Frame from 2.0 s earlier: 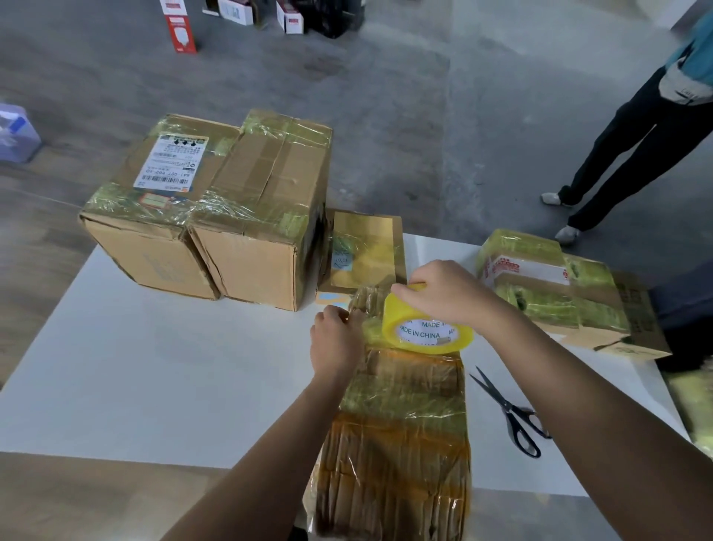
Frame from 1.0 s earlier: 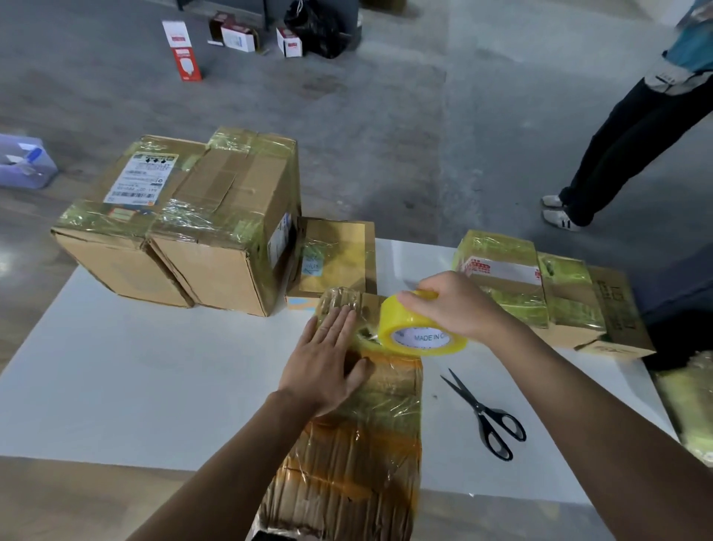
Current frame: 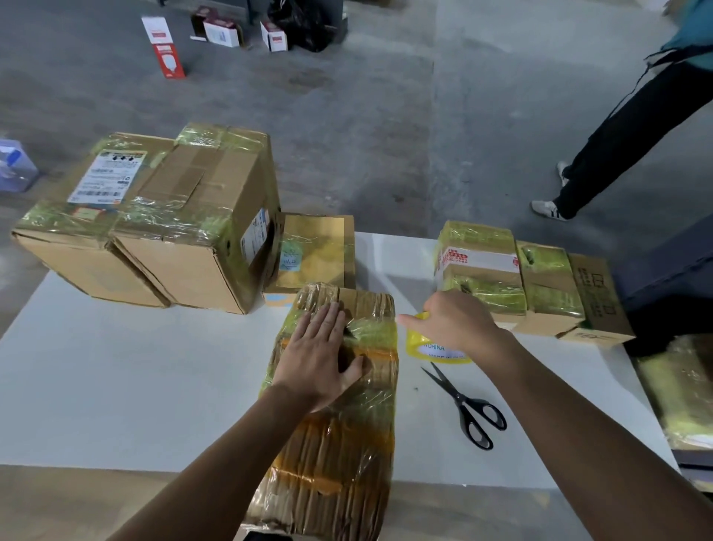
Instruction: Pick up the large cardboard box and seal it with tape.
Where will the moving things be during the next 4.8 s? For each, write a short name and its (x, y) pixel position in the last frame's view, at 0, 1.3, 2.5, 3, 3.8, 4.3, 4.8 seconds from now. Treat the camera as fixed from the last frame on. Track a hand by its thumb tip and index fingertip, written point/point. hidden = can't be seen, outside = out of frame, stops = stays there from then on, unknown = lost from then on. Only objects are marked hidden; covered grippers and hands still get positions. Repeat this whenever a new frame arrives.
worn cardboard box with orange tape: (332, 413) (318, 411) (308, 405) (300, 402) (310, 410) (295, 405) (298, 403)
yellow tape roll: (439, 340) (434, 360) (400, 310) (355, 284) (398, 307) (405, 338) (401, 346)
left hand: (365, 351)/(344, 301) (403, 365)/(367, 314) (309, 323)/(315, 283) (309, 318)/(295, 264) (357, 332)/(338, 272) (353, 339)/(330, 280) (366, 336)/(325, 282)
right hand: (398, 314)/(443, 325) (391, 325)/(433, 338) (363, 276)/(390, 287) (339, 242)/(351, 269) (367, 259)/(412, 277) (364, 306)/(413, 315) (361, 307)/(406, 325)

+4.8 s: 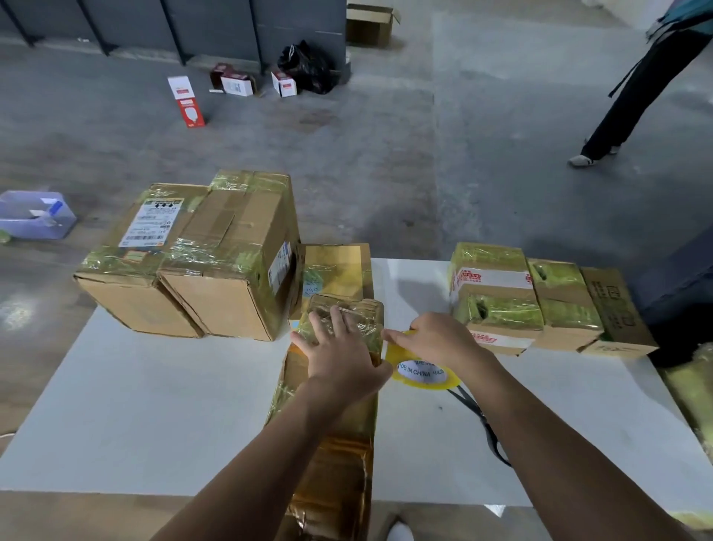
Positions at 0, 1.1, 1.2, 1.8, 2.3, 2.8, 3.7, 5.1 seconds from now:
worn cardboard box with orange tape: (329, 422) (328, 440) (327, 441) (329, 438) (329, 431) (330, 430) (330, 431) (314, 417)
yellow tape roll: (422, 364) (340, 329) (324, 330) (376, 337) (417, 342) (429, 369) (429, 371) (397, 319)
left hand: (388, 355)/(348, 306) (312, 355)/(309, 311) (304, 356)/(306, 326) (314, 364)/(313, 313) (340, 367)/(327, 322) (342, 367)/(331, 325) (390, 368)/(340, 329) (319, 336)/(310, 297)
right hand: (382, 328)/(426, 343) (318, 298)/(321, 295) (323, 301)/(325, 309) (353, 304)/(387, 322) (389, 316)/(429, 321) (393, 346)/(433, 350) (387, 350)/(427, 355) (370, 289)/(400, 296)

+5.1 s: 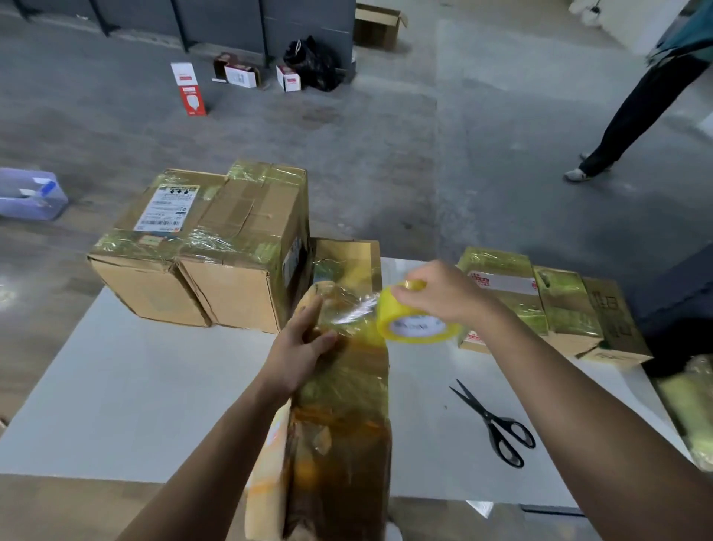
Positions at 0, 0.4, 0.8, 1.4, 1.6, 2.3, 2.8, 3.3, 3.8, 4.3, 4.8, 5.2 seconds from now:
worn cardboard box with orange tape: (332, 411) (316, 406) (312, 413) (312, 413) (314, 416) (337, 412) (354, 418) (332, 423) (334, 421) stops
yellow tape roll: (418, 317) (389, 308) (397, 316) (404, 347) (405, 347) (401, 316) (393, 326) (352, 326) (386, 330) (398, 328) (434, 330) (435, 357)
left hand: (338, 331)/(331, 291) (305, 334)/(305, 303) (355, 345)/(331, 293) (360, 348)/(340, 305) (379, 366)/(337, 304) (351, 340)/(329, 294) (319, 353)/(313, 322) (322, 355)/(311, 310) (327, 348)/(318, 310) (336, 346)/(328, 311) (358, 356)/(347, 316) (363, 358)/(350, 319)
right hand: (392, 286)/(423, 294) (377, 273)/(391, 292) (373, 283)/(412, 294) (380, 315)/(412, 328) (380, 315)/(412, 329) (396, 282)/(422, 307) (385, 290)/(418, 311) (339, 295)/(351, 289) (363, 299)/(400, 313) (374, 299)/(414, 308) (401, 308)/(437, 319) (399, 331)/(436, 342)

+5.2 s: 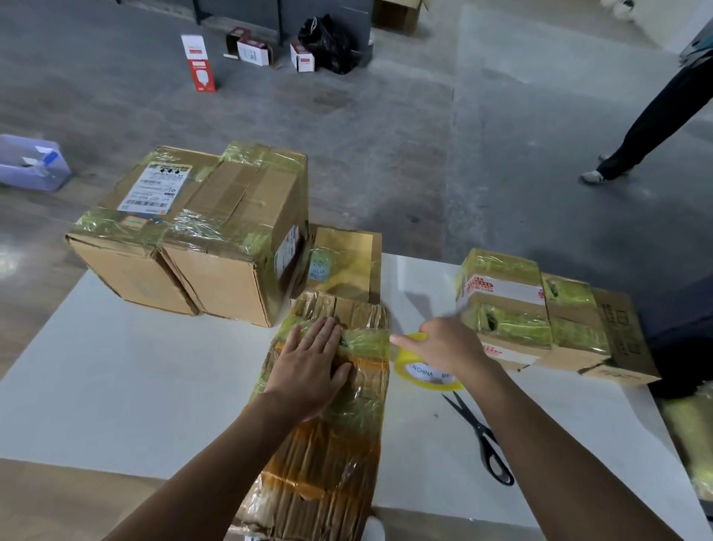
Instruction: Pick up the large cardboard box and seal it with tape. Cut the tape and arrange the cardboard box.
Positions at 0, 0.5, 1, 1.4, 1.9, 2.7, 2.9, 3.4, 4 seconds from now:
worn cardboard box with orange tape: (321, 418) (307, 413) (291, 411) (291, 400) (304, 410) stops
yellow tape roll: (429, 365) (424, 373) (411, 391) (430, 395) (427, 389) (443, 396) (440, 395) (431, 433) (437, 447)
black-handled scissors: (481, 435) (481, 435) (488, 442) (493, 448) (499, 455) (467, 386) (456, 368) (482, 377) (462, 380)
left hand: (351, 363)/(341, 318) (398, 371)/(384, 321) (387, 388)/(407, 356) (403, 390)/(414, 350) (481, 415)/(481, 402) (419, 392)/(422, 401) (416, 373)/(423, 393) (413, 414)/(412, 419) (414, 425)/(417, 431)
right hand: (392, 335)/(431, 349) (398, 331)/(422, 357) (413, 359)/(414, 351) (417, 354)/(421, 372) (486, 411)/(492, 415) (477, 395)/(465, 386) (464, 374)/(448, 366) (488, 389)/(478, 377) (464, 385)/(451, 376)

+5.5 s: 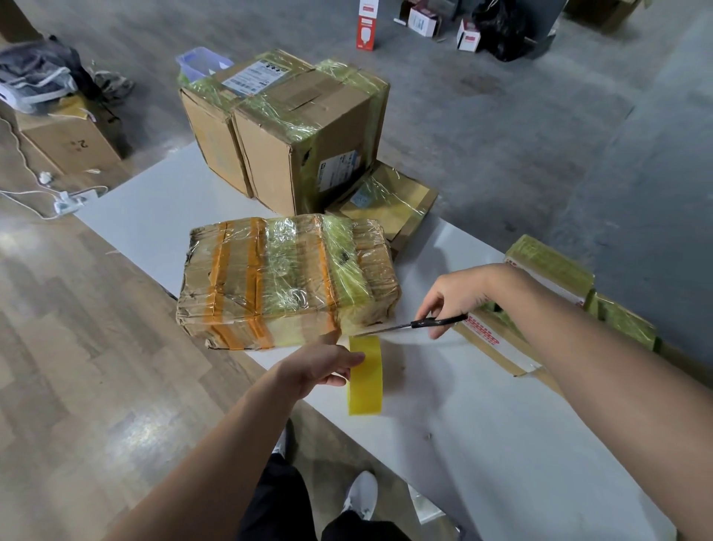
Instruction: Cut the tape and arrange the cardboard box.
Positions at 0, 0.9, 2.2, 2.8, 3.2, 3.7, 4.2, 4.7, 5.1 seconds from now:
worn cardboard box with orange tape: (285, 281) (285, 281) (280, 295) (283, 322) (282, 322) (304, 330) (284, 313) (297, 325) (299, 316)
yellow tape roll: (364, 375) (427, 378) (400, 353) stops
black-handled scissors: (417, 325) (450, 368) (466, 386) stops
left hand: (362, 356)/(343, 332) (391, 359)/(399, 365) (353, 266)/(351, 212) (339, 255)/(322, 234) (332, 239)/(320, 232) (338, 229)/(337, 231) (349, 224)/(360, 226) (342, 226)/(346, 237) (332, 227)/(338, 244)
right hand: (424, 336)/(413, 325) (470, 390)/(472, 383) (372, 274)/(402, 294) (383, 277)/(404, 276) (397, 283)/(394, 303) (393, 246)/(399, 260) (386, 258)/(381, 280) (385, 248)/(375, 281) (398, 235)/(365, 256)

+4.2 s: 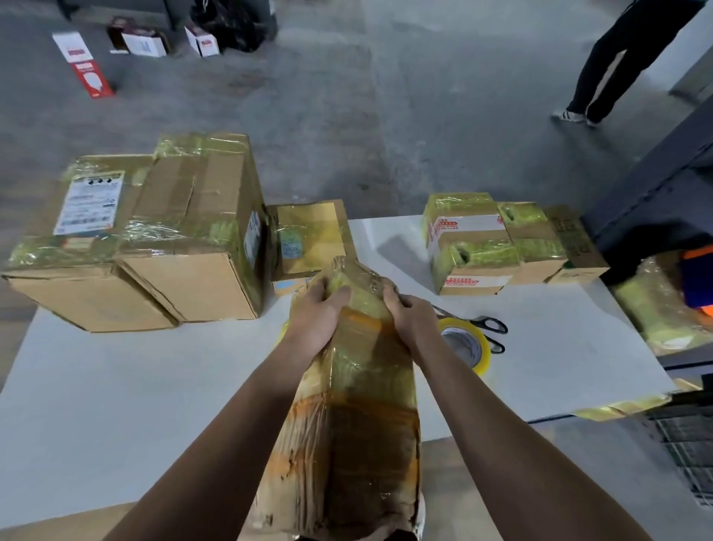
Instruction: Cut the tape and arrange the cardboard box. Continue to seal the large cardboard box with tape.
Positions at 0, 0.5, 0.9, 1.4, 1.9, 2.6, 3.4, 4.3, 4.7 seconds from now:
worn cardboard box with orange tape: (348, 399) (367, 398) (366, 390) (347, 399) (324, 396) (355, 399) (366, 385) (374, 390) (374, 390)
yellow tape roll: (462, 348) (462, 348) (462, 348) (462, 348) (462, 348) (462, 348) (466, 351) (507, 312) (431, 330)
left hand: (352, 283)/(345, 276) (341, 288)/(342, 294) (327, 295)/(336, 304) (319, 277)/(310, 295) (301, 295)/(306, 294) (313, 310)/(304, 311) (411, 325)/(415, 306) (398, 290)/(406, 297) (373, 293)/(388, 304)
right hand: (383, 285)/(383, 304) (381, 278)/(381, 308) (392, 262)/(377, 298) (350, 269)/(352, 275) (349, 292)/(366, 311) (368, 300)/(380, 329) (439, 339)/(442, 349) (494, 301)/(481, 303) (422, 293)/(433, 313)

